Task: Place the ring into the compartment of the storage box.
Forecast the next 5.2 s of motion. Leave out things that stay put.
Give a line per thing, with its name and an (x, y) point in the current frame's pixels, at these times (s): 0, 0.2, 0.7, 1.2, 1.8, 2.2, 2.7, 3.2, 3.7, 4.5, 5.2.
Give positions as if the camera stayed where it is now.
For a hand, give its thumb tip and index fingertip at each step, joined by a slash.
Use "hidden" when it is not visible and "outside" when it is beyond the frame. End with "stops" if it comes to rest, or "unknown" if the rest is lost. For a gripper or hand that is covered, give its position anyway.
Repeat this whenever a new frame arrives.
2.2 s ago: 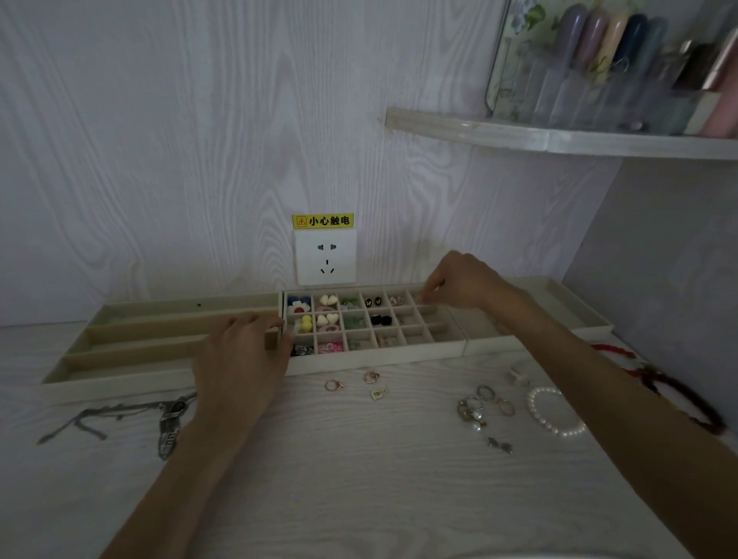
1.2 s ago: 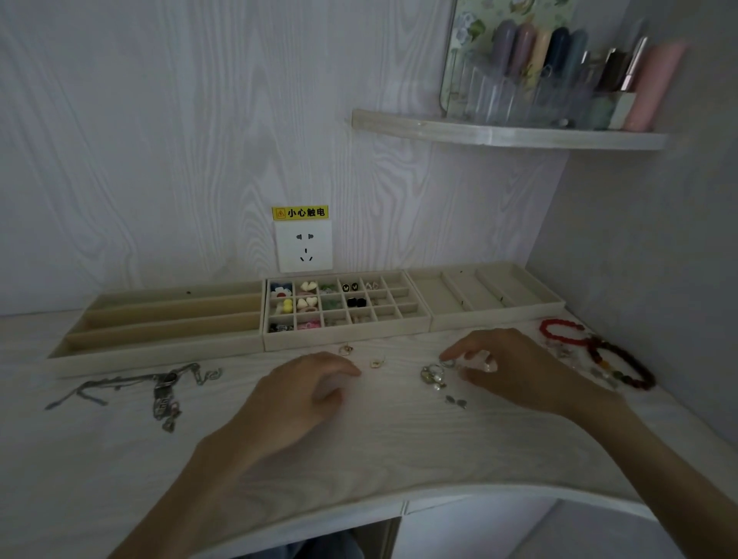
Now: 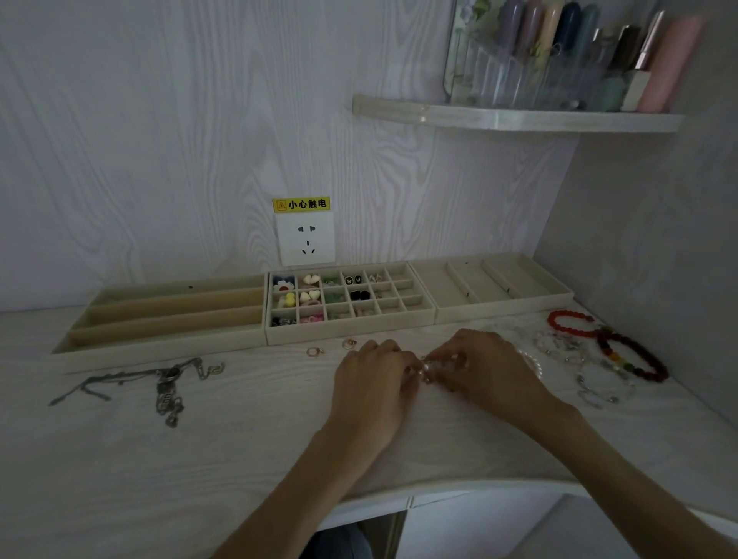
pale gold earring: (371, 357) (371, 357) (371, 357) (371, 357) (371, 357) (383, 339) (380, 333) (386, 312) (392, 276) (383, 292) (381, 293)
thin silver ring: (425, 364) (423, 364) (459, 307) (404, 350) stops
gold pearl earring: (423, 371) (410, 365) (381, 363) (374, 374) stops
left hand: (423, 360)/(427, 351) (412, 358)/(415, 353) (384, 359)/(388, 355) (369, 370)/(376, 361) (325, 372)/(338, 360) (366, 344)/(370, 321) (387, 334)/(385, 335) (389, 309)/(396, 312) (343, 306)/(341, 305) (324, 307)/(319, 307) (322, 307)/(319, 307)
right hand: (425, 368)/(419, 358) (429, 358)/(425, 354) (453, 316)/(458, 311) (402, 344)/(398, 340) (392, 345)/(391, 343) (381, 336)/(382, 340) (379, 327)/(384, 343) (384, 309)/(381, 308) (390, 270)/(389, 269) (388, 284)/(388, 287) (399, 273)/(382, 282)

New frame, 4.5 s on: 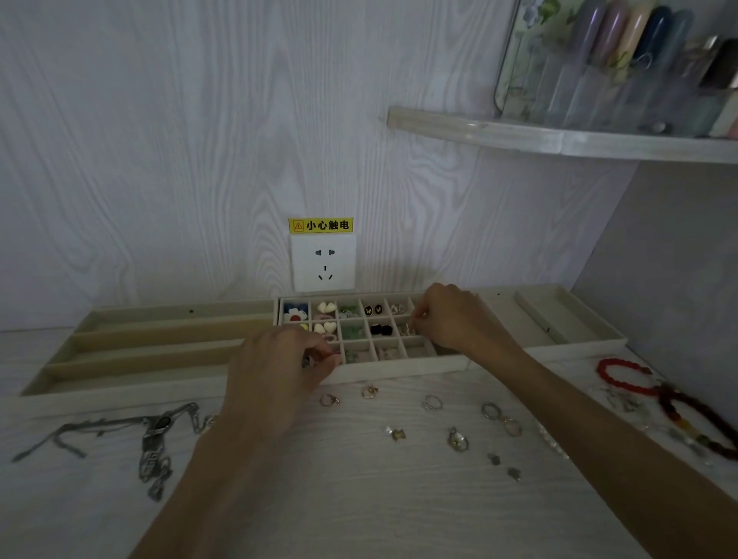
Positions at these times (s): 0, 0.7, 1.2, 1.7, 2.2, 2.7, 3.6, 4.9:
gold pearl earring: (395, 433) (395, 433) (395, 433) (395, 433) (395, 433) (395, 433) (392, 432) (414, 360)
left hand: (344, 350)/(338, 348) (342, 350)/(338, 348) (343, 349)/(339, 347) (344, 351)/(347, 348) (398, 318)/(406, 306) (401, 329)/(411, 310) (341, 424)/(360, 407) (412, 353)/(426, 350)
right hand: (414, 318)/(414, 321) (428, 309)/(408, 316) (429, 312)/(405, 321) (437, 333)/(415, 332) (447, 323)/(410, 313) (438, 324)/(404, 314) (392, 433)/(391, 405) (416, 351)/(407, 344)

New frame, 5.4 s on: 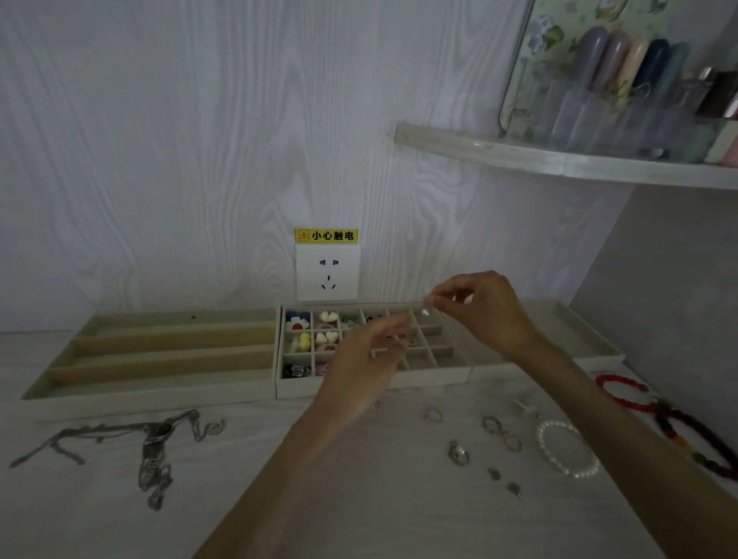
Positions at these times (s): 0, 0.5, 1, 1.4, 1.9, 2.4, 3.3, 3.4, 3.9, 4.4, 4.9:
gold pearl earring: (459, 454) (459, 454) (459, 454) (459, 454) (459, 454) (459, 454) (459, 454) (459, 454) (461, 452) (449, 443) (456, 441)
left hand: (403, 341)/(416, 313) (300, 334)/(300, 317) (295, 335)/(289, 313) (304, 334)/(298, 313) (308, 333)/(300, 314) (313, 335)/(300, 316) (349, 406)/(366, 395) (379, 429)/(406, 411) (466, 447)/(472, 434) (447, 452)/(456, 419) (464, 443)/(455, 433)
right hand: (426, 298)/(425, 296) (421, 313)/(424, 313) (416, 314)/(413, 310) (419, 316)/(420, 312) (417, 312)/(418, 310) (417, 313)/(417, 312) (460, 395)/(446, 389) (478, 408)/(453, 403) (465, 450)/(460, 433) (447, 438)/(439, 435) (460, 425)/(449, 426)

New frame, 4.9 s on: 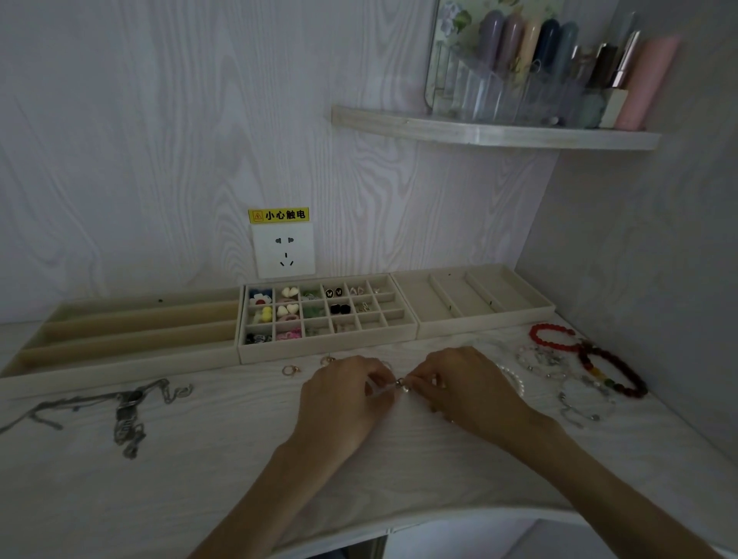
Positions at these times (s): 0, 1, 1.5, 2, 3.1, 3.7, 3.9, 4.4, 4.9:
gold pearl earring: (402, 385) (403, 363) (393, 365) (376, 356) (387, 341) (385, 326) (389, 295) (386, 274) (379, 286)
silver ring with small stone: (400, 384) (406, 365) (397, 370) (406, 373) (399, 394) stops
left hand: (405, 383)/(399, 377) (417, 366)/(409, 358) (399, 359)/(392, 355) (380, 349)/(383, 354) (368, 320)/(384, 324) (388, 310)/(393, 315) (388, 285)/(394, 288) (371, 282)/(387, 277) (365, 279)/(377, 263)
right hand: (401, 369)/(395, 373) (405, 349)/(397, 363) (396, 352)/(387, 363) (400, 366)/(400, 374) (391, 331)/(383, 329) (389, 320)/(379, 310) (390, 290)/(389, 280) (388, 269)/(387, 268) (378, 276)/(373, 273)

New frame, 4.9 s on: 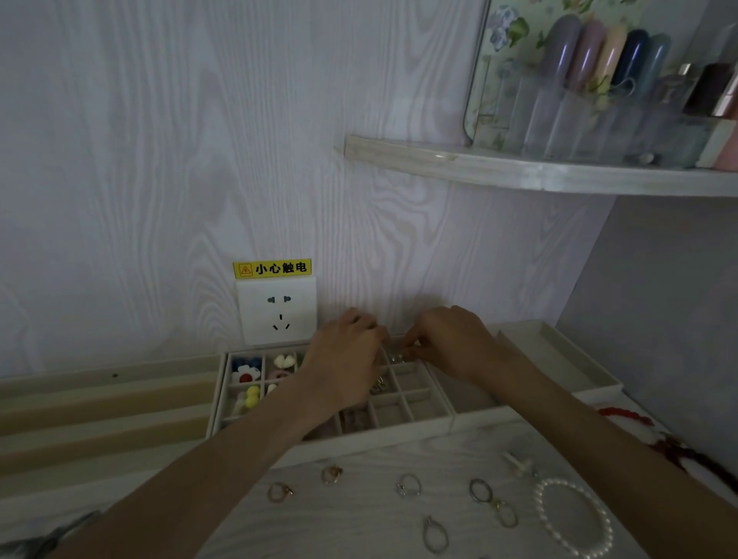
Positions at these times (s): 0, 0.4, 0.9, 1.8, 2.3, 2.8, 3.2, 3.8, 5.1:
small dark stud earring: outside outside outside outside outside outside outside outside (465, 495)
left hand: (380, 346)/(394, 324) (377, 339)/(392, 325) (382, 343)/(391, 324) (386, 360)/(394, 341) (387, 363)/(397, 334) (389, 366)/(398, 335) (374, 370)/(391, 337) outside/(453, 514) (450, 506)/(471, 508)
right hand: (397, 342)/(390, 336) (401, 339)/(400, 335) (410, 330)/(395, 326) (425, 339)/(392, 342) (425, 334)/(394, 335) (424, 338)/(393, 340) (450, 353)/(422, 355) outside/(469, 547) (471, 490)/(466, 489)

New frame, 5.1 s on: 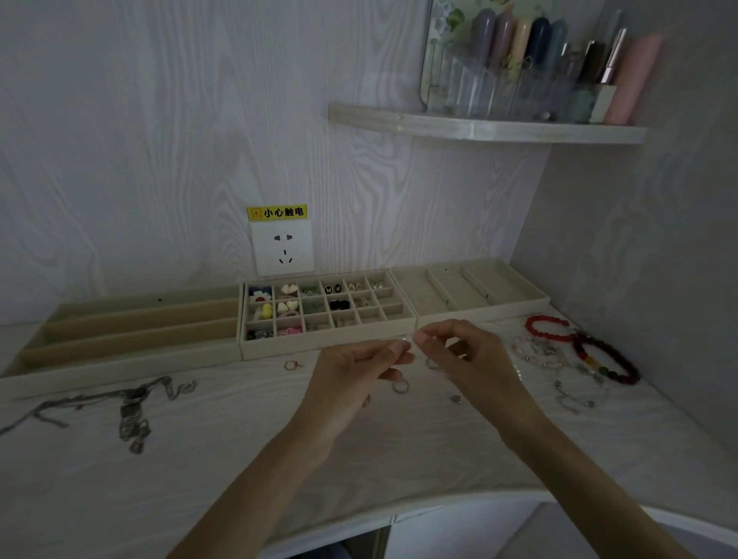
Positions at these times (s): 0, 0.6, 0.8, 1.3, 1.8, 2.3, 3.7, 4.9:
small dark stud earring: (412, 339) (390, 293) (393, 287) (381, 298) (380, 299) (381, 299) hidden hidden
small dark stud earring: (455, 399) (455, 399) (455, 399) (455, 399) (455, 399) (455, 399) (444, 360) (395, 283)
left hand: (401, 340)/(413, 342) (360, 318)/(364, 310) (336, 336)/(341, 328) (332, 334)/(341, 326) (330, 337)/(341, 329) (331, 335)/(341, 326) (447, 367)/(454, 350) (332, 322)/(340, 302)
right hand: (415, 334)/(412, 335) (386, 290)/(388, 289) (385, 284)/(389, 282) (382, 294)/(384, 291) (380, 294)/(383, 291) (384, 291)/(384, 286) (441, 360)/(437, 375) (389, 283)/(390, 280)

